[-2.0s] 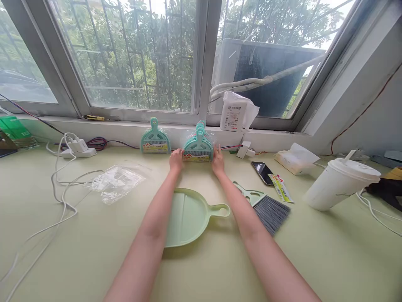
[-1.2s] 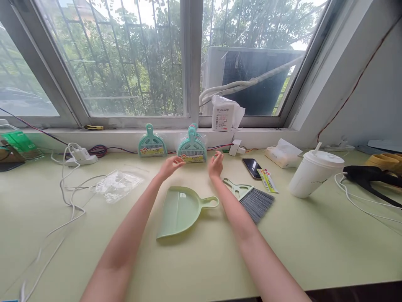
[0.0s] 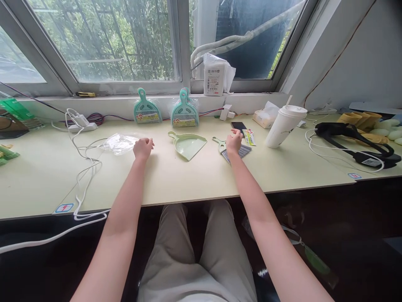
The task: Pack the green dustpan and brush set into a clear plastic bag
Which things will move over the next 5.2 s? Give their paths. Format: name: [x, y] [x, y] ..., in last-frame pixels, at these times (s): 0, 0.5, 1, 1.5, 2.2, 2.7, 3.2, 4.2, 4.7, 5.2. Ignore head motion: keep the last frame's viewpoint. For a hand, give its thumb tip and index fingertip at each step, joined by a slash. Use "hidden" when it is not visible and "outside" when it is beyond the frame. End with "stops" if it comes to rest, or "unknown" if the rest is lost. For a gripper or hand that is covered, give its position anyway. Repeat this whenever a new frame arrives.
light green dustpan: [189, 145] [188, 146] [204, 153] [201, 153] [202, 152] [197, 149] [163, 134] [176, 140] [179, 142] [183, 138]
green hand brush with grey bristles: [227, 149] [226, 152] [208, 154] [204, 154] [204, 152] [197, 149] [164, 135] [176, 142] [179, 144] [182, 140]
colourful paper label card: [249, 137] [249, 137] [249, 137] [249, 137] [249, 137] [234, 136] [218, 136] [202, 149] [203, 144] [188, 147]
left hand: [152, 139]/[154, 147] [170, 148]/[176, 141] [191, 156]/[199, 151] [183, 151]/[190, 151] [183, 152]/[187, 153] [195, 146]/[192, 140] [153, 137]/[156, 135] [171, 141]/[167, 138] [175, 142]/[168, 137] [181, 139]/[180, 137]
right hand: [232, 138]/[232, 131] [221, 148]/[222, 146] [202, 147]/[203, 147] [195, 150]/[196, 150] [195, 151]/[194, 150] [201, 137]/[199, 135] [216, 144]/[213, 142] [200, 148]/[205, 145] [203, 143]/[205, 142] [185, 147]/[186, 138]

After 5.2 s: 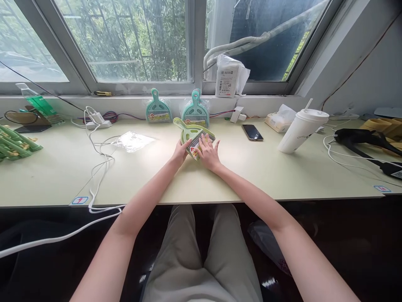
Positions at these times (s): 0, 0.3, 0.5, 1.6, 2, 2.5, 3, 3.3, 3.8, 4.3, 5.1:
light green dustpan: [195, 138] [196, 138] [198, 139] [197, 138] [199, 138] [210, 138] [202, 142] [198, 149] [195, 148] [203, 136] [200, 132]
green hand brush with grey bristles: [194, 140] [196, 139] [198, 140] [197, 138] [199, 138] [210, 138] [202, 141] [198, 148] [196, 148] [204, 136] [201, 133]
colourful paper label card: [199, 148] [200, 148] [201, 148] [203, 144] [206, 143] [216, 141] [209, 144] [205, 149] [203, 147] [209, 139] [208, 137]
clear plastic bag: [133, 141] [133, 141] [133, 141] [133, 141] [133, 141] [175, 139] [174, 139] [167, 141] [176, 133] [182, 131] [193, 126]
left hand: [193, 139]/[191, 137] [197, 146]/[193, 138] [198, 147]/[194, 139] [192, 146]/[192, 136] [181, 136]/[179, 132] [177, 143]/[179, 149] [179, 147]/[179, 146] [166, 147]/[171, 145] [176, 141]/[181, 141] unknown
right hand: [196, 147]/[197, 138] [199, 145]/[201, 136] [200, 145]/[204, 137] [209, 137]/[209, 136] [208, 142]/[209, 141] [216, 142]/[218, 140] [211, 144]/[211, 142] [209, 148]/[208, 145] [206, 147]/[205, 144] [212, 140]/[212, 138] [209, 138]/[210, 138]

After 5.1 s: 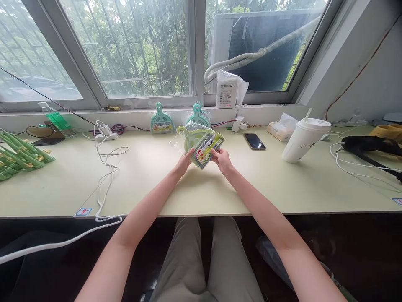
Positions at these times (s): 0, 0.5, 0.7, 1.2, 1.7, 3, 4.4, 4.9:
light green dustpan: [201, 143] [204, 142] [206, 139] [202, 146] [204, 144] [200, 148] [197, 150] [202, 144]
clear plastic bag: [193, 138] [197, 137] [200, 135] [197, 141] [200, 141] [196, 145] [194, 147] [200, 142]
left hand: [194, 148]/[200, 147] [197, 148]/[200, 149] [197, 148]/[190, 144] [197, 156]/[201, 151] [201, 158]/[203, 158] [198, 156]/[199, 148] [203, 158]/[210, 150] [202, 160]/[211, 146]
right hand: [209, 149]/[210, 148] [211, 148]/[212, 148] [213, 147]/[214, 147] [207, 151]/[209, 151] [209, 151]/[212, 151] [206, 153]/[208, 152] [203, 154]/[206, 152] [207, 150]/[211, 150]

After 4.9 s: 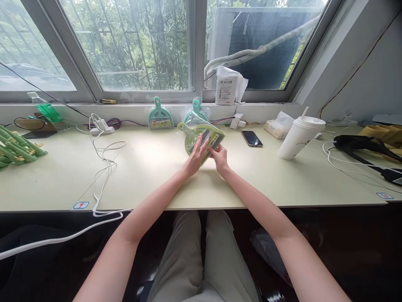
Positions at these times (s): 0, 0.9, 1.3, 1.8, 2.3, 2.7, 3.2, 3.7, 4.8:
light green dustpan: [202, 139] [209, 135] [209, 135] [206, 134] [207, 133] [208, 134] [206, 135] [205, 134] [196, 140]
colourful paper label card: [212, 143] [216, 142] [216, 141] [211, 142] [211, 142] [211, 142] [209, 142] [209, 142] [197, 147]
clear plastic bag: [200, 137] [207, 133] [208, 133] [205, 133] [207, 134] [208, 135] [206, 135] [205, 135] [196, 140]
left hand: [201, 155]/[210, 142] [200, 152]/[207, 141] [204, 157]/[212, 148] [197, 142]/[198, 139] [201, 147]/[200, 140] [202, 148]/[199, 142] [200, 147]/[198, 141] [200, 147]/[197, 141] [188, 148]/[189, 144]
right hand: [206, 146]/[210, 145] [214, 142]/[217, 142] [214, 143]/[216, 144] [212, 142]/[214, 143] [212, 142]/[215, 142] [212, 144]/[214, 143] [209, 145]/[212, 143] [210, 145]/[212, 142] [215, 145]/[213, 146]

